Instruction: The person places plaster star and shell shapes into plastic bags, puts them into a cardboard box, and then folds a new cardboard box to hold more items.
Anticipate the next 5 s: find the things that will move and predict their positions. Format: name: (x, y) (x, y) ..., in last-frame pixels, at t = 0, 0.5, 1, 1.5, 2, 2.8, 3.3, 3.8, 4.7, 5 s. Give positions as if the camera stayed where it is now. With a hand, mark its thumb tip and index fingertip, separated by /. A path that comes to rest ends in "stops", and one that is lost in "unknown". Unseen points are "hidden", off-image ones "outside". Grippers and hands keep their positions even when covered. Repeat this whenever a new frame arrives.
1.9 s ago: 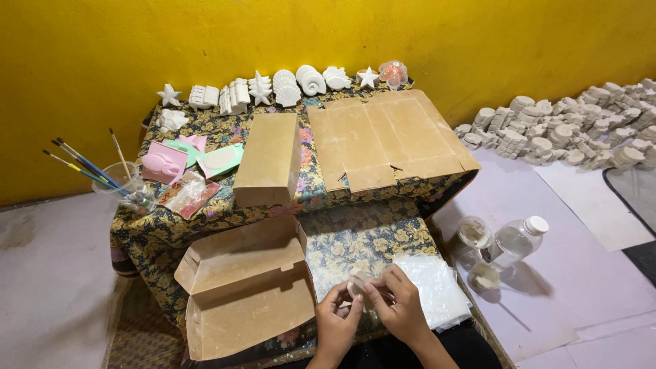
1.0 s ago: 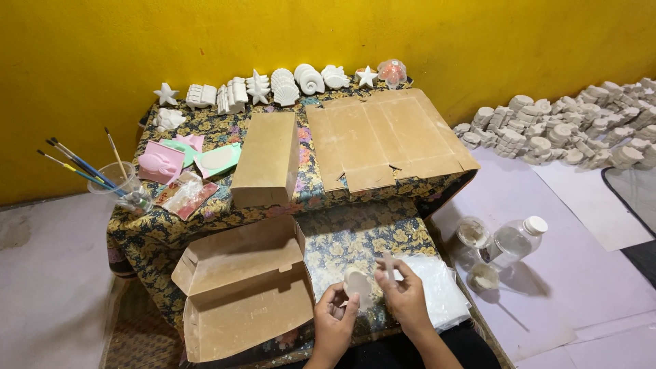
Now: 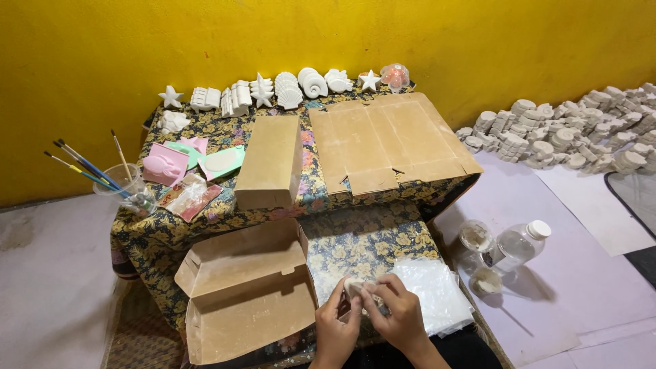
small thin scraping tool: (373, 293) (373, 293) (367, 292) (377, 287) (390, 278) (374, 286) (373, 287) (373, 289) (379, 280) (380, 273)
left hand: (358, 300)/(349, 276) (362, 302)/(354, 288) (347, 293)/(341, 273) (345, 294)/(342, 284) (362, 303)/(360, 290) (351, 297)/(345, 278) (352, 297)/(346, 279) (352, 298)/(347, 280) (363, 302)/(359, 280) (358, 297)/(358, 282)
right hand: (364, 296)/(365, 287) (364, 298)/(366, 292) (365, 297)/(367, 292) (372, 283)/(374, 286) (371, 283)/(368, 270) (370, 287)/(371, 288) (370, 286)/(369, 284) (366, 287)/(367, 285) (363, 287)/(361, 279) (380, 275)/(375, 269)

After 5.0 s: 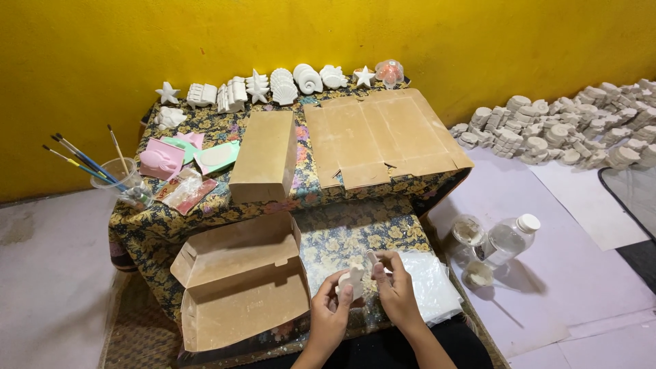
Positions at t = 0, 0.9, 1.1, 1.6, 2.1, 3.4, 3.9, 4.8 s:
white plaster shape: (352, 283) (343, 285) (343, 280) (342, 277) (344, 275) (340, 271) (335, 277) (336, 282)
small thin scraping tool: (373, 264) (366, 274) (362, 277) (360, 289) (376, 275) (378, 277) (372, 277) (369, 282)
left hand: (351, 287)/(352, 273) (347, 287)/(343, 269) (342, 282)/(339, 264) (336, 280)/(336, 264) (344, 284)/(340, 266) (341, 282)/(331, 265) (339, 278)/(340, 275) (340, 278)/(336, 279)
right hand: (373, 266)/(369, 261) (366, 281)/(364, 275) (365, 283)/(362, 276) (361, 291)/(360, 289) (356, 281)/(361, 262) (354, 294)/(358, 268) (363, 286)/(364, 260) (366, 283)/(366, 281)

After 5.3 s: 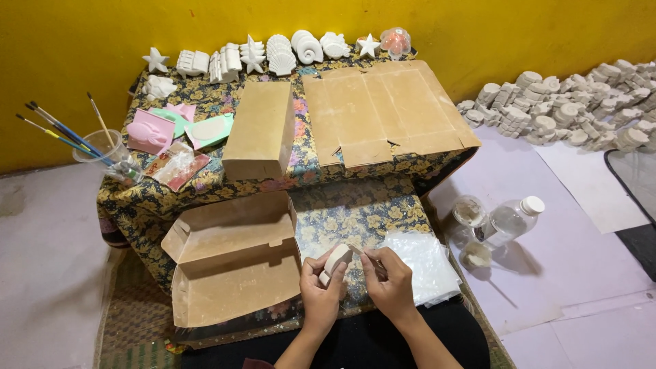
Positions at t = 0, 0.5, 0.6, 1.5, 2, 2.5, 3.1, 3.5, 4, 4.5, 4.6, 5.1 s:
small thin scraping tool: (366, 258) (362, 266) (362, 260) (376, 257) (369, 260) (358, 269) (372, 263) (366, 258) (363, 265) stops
left hand: (343, 268)/(331, 265) (345, 272)/(330, 267) (345, 273)/(329, 270) (346, 272)/(339, 266) (338, 263)/(340, 251) (335, 262)/(335, 248) (338, 262)/(347, 254) (338, 262)/(345, 261) (338, 261)/(346, 264) (334, 261)/(338, 262) stops
right hand: (362, 261)/(363, 259) (358, 266)/(359, 267) (359, 263)/(359, 267) (360, 256)/(358, 249) (363, 262)/(362, 257) (359, 269)/(363, 269) (352, 272)/(356, 249) (367, 258)/(370, 262) (362, 267)/(370, 272) (360, 270)/(365, 273) (356, 273)/(360, 276) (346, 289)/(356, 266)

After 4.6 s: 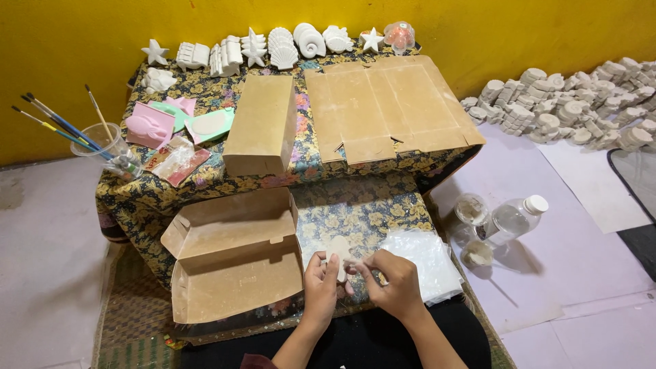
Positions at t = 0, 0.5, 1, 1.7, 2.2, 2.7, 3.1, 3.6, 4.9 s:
white plaster shape: (338, 256) (338, 256) (340, 261) (338, 261) (334, 259) (337, 255) (339, 262) (341, 270) (341, 270)
small thin scraping tool: (357, 263) (361, 262) (360, 262) (352, 273) (353, 268) (378, 258) (366, 247) (367, 253) (365, 257)
left hand: (335, 256)/(339, 256) (335, 256)/(341, 252) (335, 256)/(348, 259) (328, 253)/(349, 259) (325, 252)/(347, 257) (338, 259)/(344, 254) (339, 258)/(352, 249) (345, 261)/(353, 267) (343, 262)/(351, 267)
right hand: (358, 268)/(362, 272) (347, 285)/(357, 261) (367, 270)/(366, 264) (358, 280)/(355, 277) (357, 277)/(355, 271) (356, 267)/(362, 247) (375, 255)/(370, 247) (378, 265)/(366, 254) (367, 257)/(363, 256)

